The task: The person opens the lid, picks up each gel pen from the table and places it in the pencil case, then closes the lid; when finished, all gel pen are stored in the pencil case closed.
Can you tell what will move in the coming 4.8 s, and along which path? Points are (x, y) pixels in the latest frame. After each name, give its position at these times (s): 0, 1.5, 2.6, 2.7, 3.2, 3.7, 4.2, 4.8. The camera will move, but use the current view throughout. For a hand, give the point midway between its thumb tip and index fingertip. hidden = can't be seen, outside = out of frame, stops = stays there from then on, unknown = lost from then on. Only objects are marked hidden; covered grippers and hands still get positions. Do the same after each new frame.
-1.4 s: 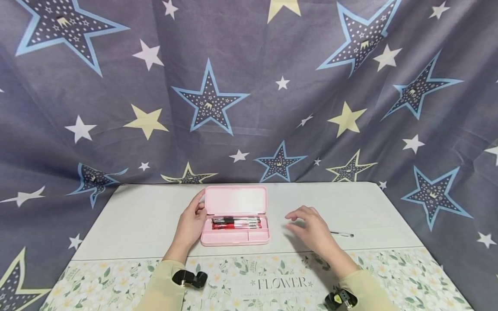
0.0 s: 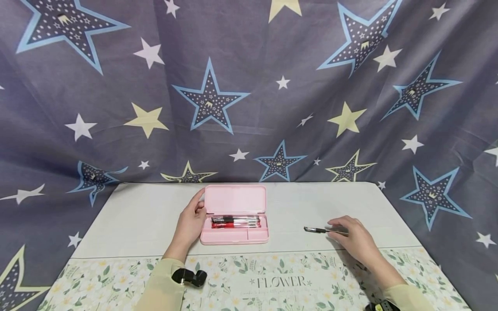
black gel pen: (328, 232) (327, 233) (316, 228) (312, 228) (293, 223) (272, 222) (254, 222) (241, 223)
right hand: (322, 228) (328, 235) (317, 231) (313, 229) (293, 224) (273, 223) (256, 222) (244, 223)

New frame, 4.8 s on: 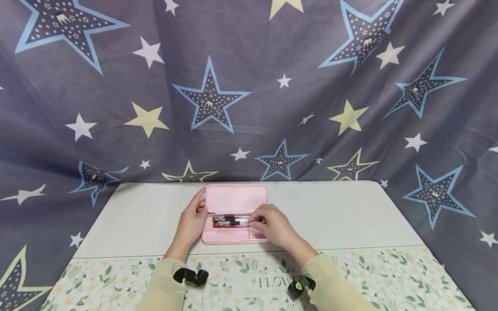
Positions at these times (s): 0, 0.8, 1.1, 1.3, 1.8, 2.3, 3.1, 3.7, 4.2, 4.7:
pink pencil case with hinged lid: (237, 215) (237, 215) (237, 215) (237, 215) (237, 215) (237, 215) (237, 215) (237, 217) (238, 222) (236, 226)
left hand: (201, 196) (201, 196) (201, 196) (201, 196) (201, 196) (201, 196) (200, 192) (199, 192) (201, 204) (210, 218)
right hand: (245, 223) (242, 223) (242, 223) (242, 223) (242, 223) (242, 223) (255, 214) (262, 198) (257, 203) (251, 215)

